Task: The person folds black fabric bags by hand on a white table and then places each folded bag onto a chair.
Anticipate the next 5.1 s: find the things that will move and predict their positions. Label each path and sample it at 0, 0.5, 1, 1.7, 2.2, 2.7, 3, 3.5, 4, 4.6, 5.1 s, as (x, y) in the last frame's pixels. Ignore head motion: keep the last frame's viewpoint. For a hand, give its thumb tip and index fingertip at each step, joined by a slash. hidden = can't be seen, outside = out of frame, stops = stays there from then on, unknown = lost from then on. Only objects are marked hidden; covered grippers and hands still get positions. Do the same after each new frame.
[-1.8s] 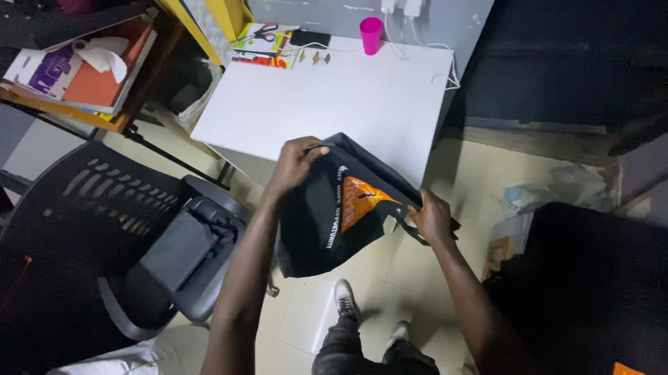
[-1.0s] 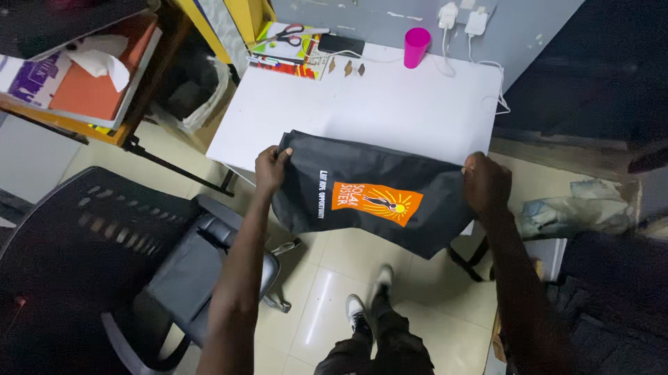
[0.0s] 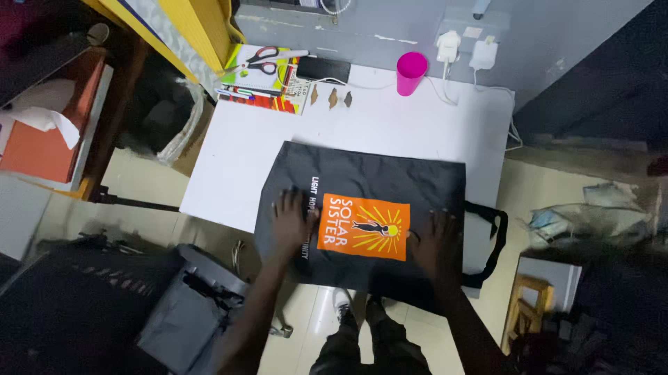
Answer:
black fabric tote bag with orange logo: (363, 221) (363, 210) (378, 198) (358, 202) (368, 203) (378, 196) (379, 198) (378, 200) (378, 197) (379, 197) (386, 213)
left hand: (319, 210)/(301, 193) (323, 211)/(305, 188) (338, 191)/(322, 166) (264, 206)/(260, 206) (346, 211)/(352, 194) (417, 235)/(414, 223) (407, 246)/(405, 229) (395, 284)/(404, 258) (375, 267)/(383, 250) (378, 277)/(383, 255) (333, 242)/(341, 215)
right hand: (408, 231)/(429, 210) (395, 218)/(418, 200) (408, 213)/(434, 197) (355, 220)/(374, 199) (385, 236)/(400, 212) (418, 222)/(420, 205) (417, 222)/(421, 202) (416, 227)/(420, 207) (406, 257)/(399, 244) (393, 267)/(397, 248) (440, 249)/(419, 232)

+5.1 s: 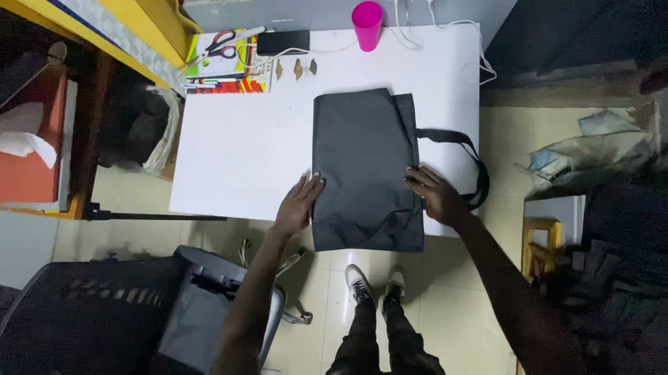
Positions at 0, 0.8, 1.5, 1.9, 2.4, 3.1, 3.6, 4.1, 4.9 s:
black fabric tote bag with orange logo: (366, 170) (362, 192) (359, 161) (351, 164) (349, 172) (349, 168) (345, 165) (351, 183) (259, 292)
left hand: (319, 209)/(321, 181) (318, 211)/(324, 200) (328, 191)/(321, 181) (313, 184)/(311, 193) (311, 181)/(314, 189) (342, 172)/(320, 152) (343, 174)/(320, 153) (317, 172)/(314, 181) (241, 280)/(248, 281)
right hand: (427, 194)/(403, 182) (421, 236)/(409, 207) (410, 165)/(423, 175) (398, 162)/(415, 171) (358, 174)/(363, 151) (356, 183)/(362, 151) (355, 177)/(361, 148) (399, 167)/(423, 171) (305, 228)/(318, 217)

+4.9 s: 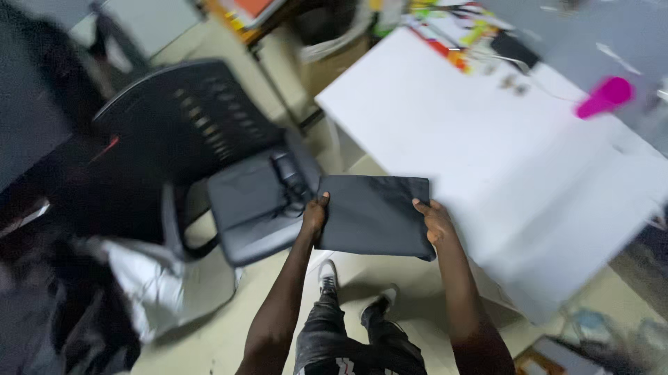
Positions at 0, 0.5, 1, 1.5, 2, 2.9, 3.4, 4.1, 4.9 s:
black fabric tote bag with orange logo: (373, 215) (239, 192) (226, 188) (238, 184) (236, 184) (260, 191) stops
left hand: (329, 193)/(326, 197) (203, 199)/(203, 200) (226, 201)/(219, 195) (246, 193)/(232, 182) (251, 200)/(240, 184) outside outside outside outside
right hand: (410, 201)/(420, 202) (275, 173)/(284, 168) (245, 181)/(252, 170) (253, 185)/(260, 169) (255, 191)/(260, 171) outside/(454, 374) outside outside outside

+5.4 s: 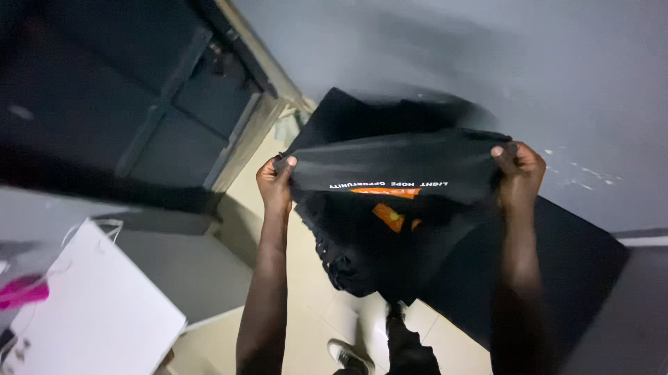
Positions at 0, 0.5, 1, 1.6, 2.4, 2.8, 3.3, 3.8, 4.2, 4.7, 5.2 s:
black fabric tote bag with orange logo: (388, 187) (290, 223) (183, 332) (120, 374) (127, 359) (100, 360) (88, 365) (76, 365) (85, 352) stops
left hand: (293, 161)/(290, 167) (203, 255)/(202, 254) outside outside outside outside outside outside (81, 360)/(82, 354) (98, 366)/(96, 350) (107, 364)/(112, 351)
right hand: (491, 147)/(496, 153) (345, 175)/(357, 153) (164, 270)/(171, 247) (155, 332)/(157, 323) (114, 371)/(106, 343) (99, 360)/(84, 337) outside (113, 347)/(111, 326) (123, 334)/(118, 327) (110, 332)/(107, 318) (92, 339)/(93, 326)

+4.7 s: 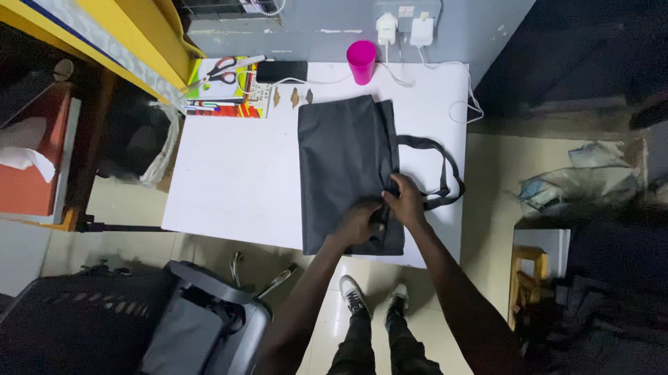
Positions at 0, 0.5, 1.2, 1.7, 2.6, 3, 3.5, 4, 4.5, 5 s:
black fabric tote bag with orange logo: (349, 175) (350, 177) (355, 179) (356, 208) (357, 184) (360, 187) (353, 190) (347, 188) (344, 187) (340, 184)
left hand: (377, 221)/(386, 205) (378, 224)/(383, 213) (304, 220)/(315, 191) (307, 242)/(316, 218) (319, 211)/(316, 216) (317, 209)/(317, 208) (314, 214)/(313, 219) (328, 203)/(315, 174) (332, 188)/(314, 167) (332, 187)/(311, 163)
right hand: (385, 189)/(392, 173) (381, 185)/(388, 172) (404, 196)/(383, 177) (404, 249)/(385, 220) (401, 185)/(408, 193) (398, 184)/(409, 196) (389, 184)/(405, 180) (358, 182)/(364, 157) (345, 175)/(352, 149) (341, 173)/(350, 146)

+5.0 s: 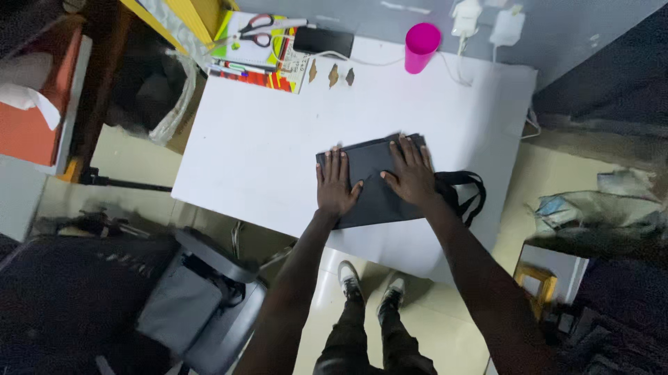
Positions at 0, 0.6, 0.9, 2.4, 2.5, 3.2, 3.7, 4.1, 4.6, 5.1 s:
black fabric tote bag with orange logo: (374, 181) (374, 190) (358, 205) (187, 308) (186, 308) (203, 295) (186, 304) (183, 303) (183, 303) hidden
left hand: (363, 183)/(344, 153) (331, 192)/(325, 193) (306, 208)/(311, 213) (162, 338)/(135, 342) (164, 332)/(138, 329) (184, 308)/(161, 304) (191, 312)/(179, 302) (255, 298)/(258, 289) (404, 333)/(401, 331) outside
right hand: (378, 171)/(391, 143) (417, 187)/(441, 188) (391, 201)/(404, 201) (175, 312)/(159, 292) (174, 318)/(160, 300) (188, 299)/(183, 277) (190, 307)/(181, 285) (262, 311)/(262, 297) (415, 336)/(420, 332) outside

